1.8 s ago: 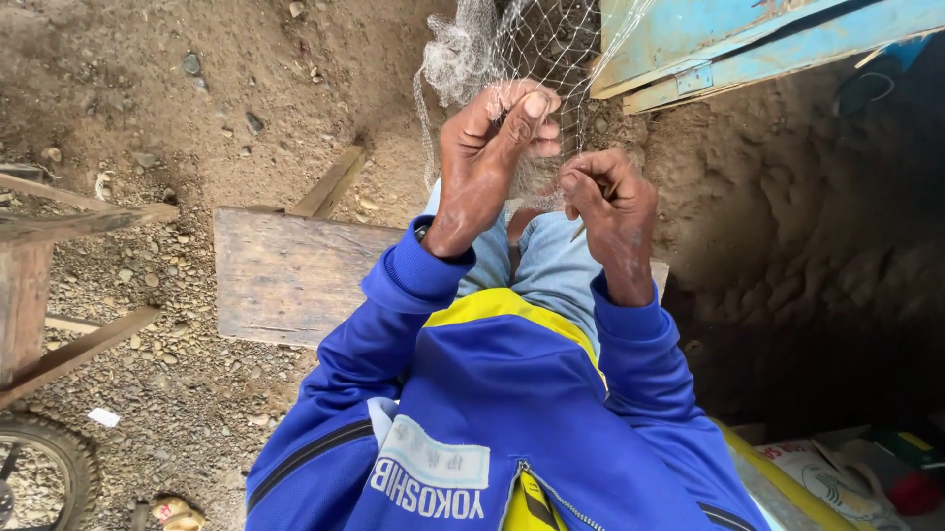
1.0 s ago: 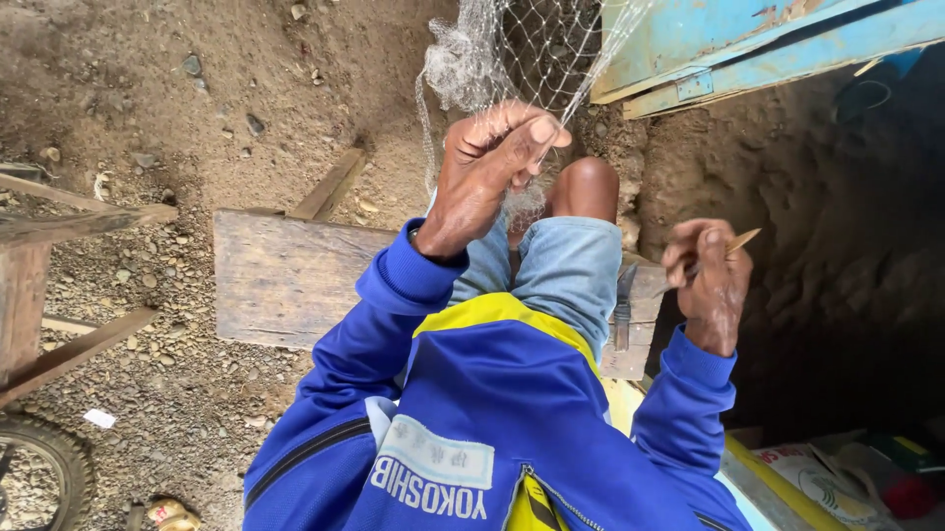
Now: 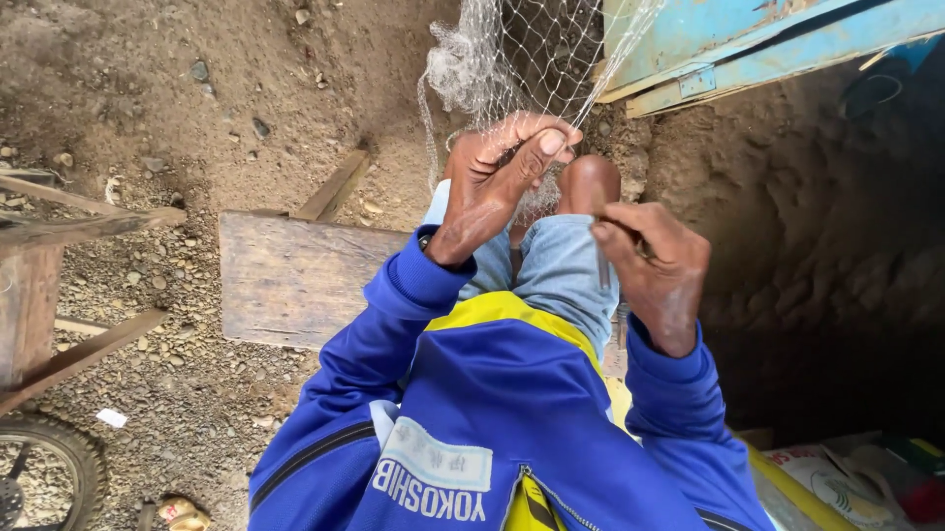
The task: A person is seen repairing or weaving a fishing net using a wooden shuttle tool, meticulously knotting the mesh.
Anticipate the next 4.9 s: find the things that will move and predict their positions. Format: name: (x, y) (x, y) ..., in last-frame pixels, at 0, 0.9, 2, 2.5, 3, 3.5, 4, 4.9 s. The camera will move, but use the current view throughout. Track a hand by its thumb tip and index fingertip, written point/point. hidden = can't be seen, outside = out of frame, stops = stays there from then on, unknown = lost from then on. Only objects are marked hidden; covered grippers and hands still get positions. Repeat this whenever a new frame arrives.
wooden netting shuttle: (600, 236) (577, 203) (602, 159) (609, 187) (615, 212) (621, 236) (595, 168) (616, 185)
left hand: (555, 132)/(573, 130) (551, 134)/(565, 125) (580, 168)/(586, 147) (551, 142)/(561, 131) (560, 138)/(554, 116) (548, 136)/(567, 123) (544, 134)/(565, 125) (587, 198)/(548, 153)
right hand: (594, 220)/(607, 207) (584, 182)/(587, 173) (590, 140)/(593, 139) unknown

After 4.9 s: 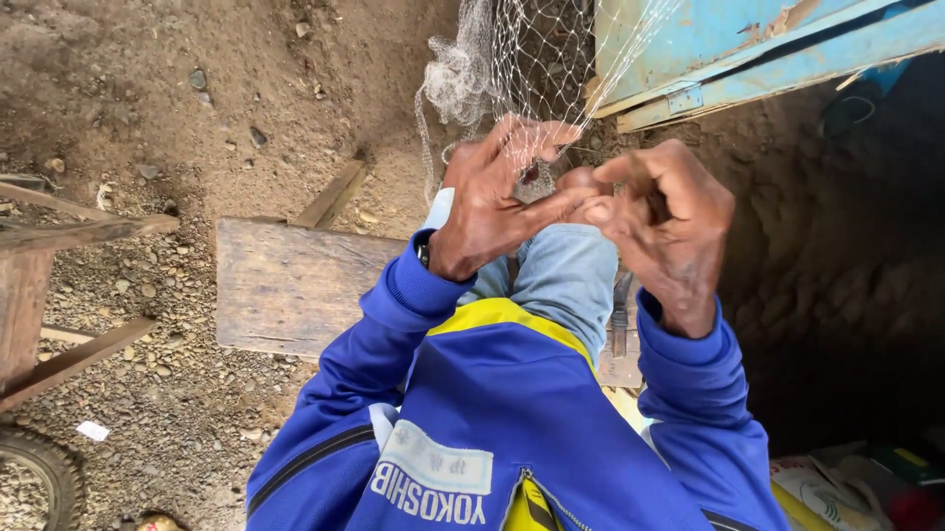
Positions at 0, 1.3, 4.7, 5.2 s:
wooden netting shuttle: (623, 183) (636, 113) hidden hidden
white mesh fishing net: (523, 80) (511, 76) (493, 87) (508, 92)
left hand: (593, 197)/(557, 153) (553, 141)/(555, 133) (537, 148)/(541, 134) (550, 155)/(548, 147)
right hand: (579, 201)/(607, 175) (607, 106)/(604, 109) unknown

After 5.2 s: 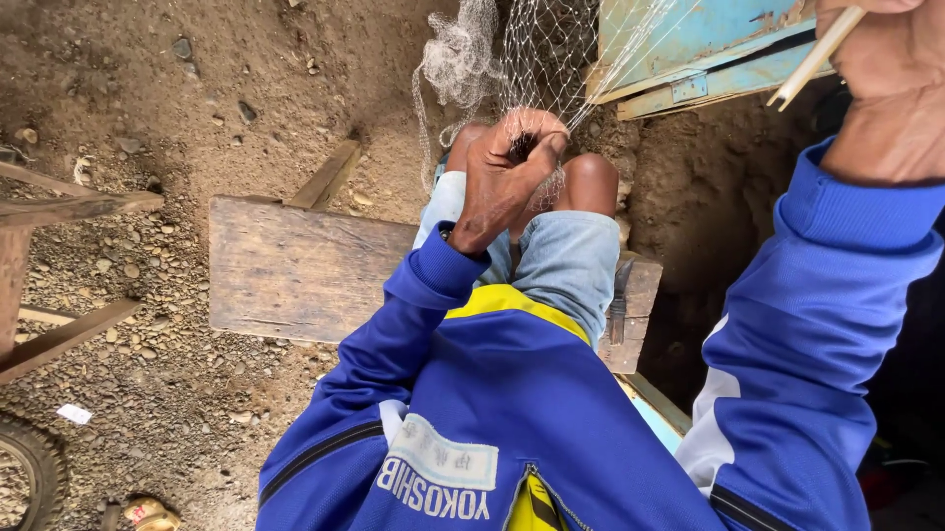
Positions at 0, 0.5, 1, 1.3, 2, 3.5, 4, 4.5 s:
wooden netting shuttle: hidden (869, 148) (784, 141) (733, 137) (618, 128) hidden (889, 306) (779, 213)
white mesh fishing net: (529, 71) (501, 45) (536, 21) (548, 41) (523, 43) (530, 40) (533, 30) (515, 29)
left hand: (568, 139)/(567, 130) (530, 95)/(536, 84) (580, 111)/(574, 101) (582, 132)/(582, 134) (551, 100)/(566, 118) (583, 128)/(583, 109) (556, 84)/(569, 80) (509, 78)/(537, 82)

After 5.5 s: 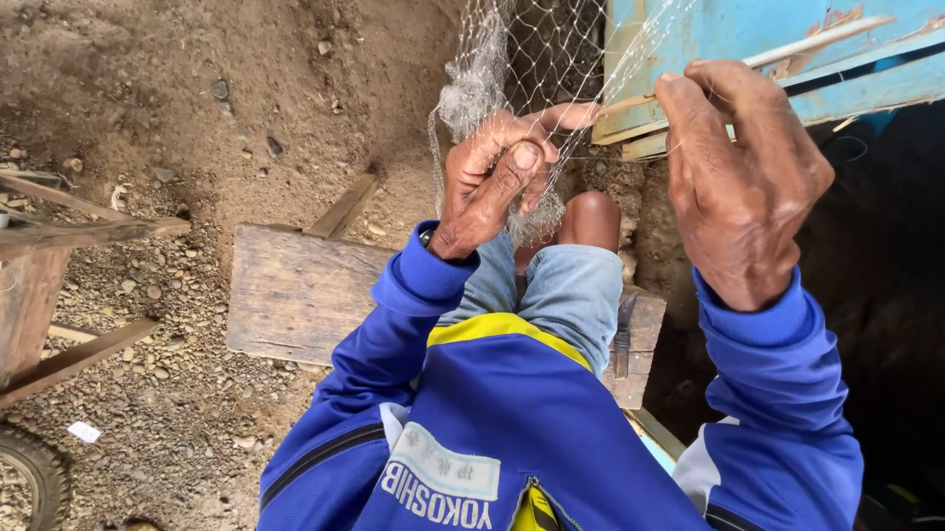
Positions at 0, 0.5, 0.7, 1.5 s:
wooden netting shuttle: (746, 65) (674, 75) (645, 85) (627, 102)
left hand: (531, 156)/(550, 159) (530, 147)/(552, 156) (549, 160)/(563, 170) (570, 172)/(572, 141)
right hand: (683, 77)/(665, 82) (637, 112)/(637, 110) (622, 126)/(623, 121) (616, 169)/(628, 144)

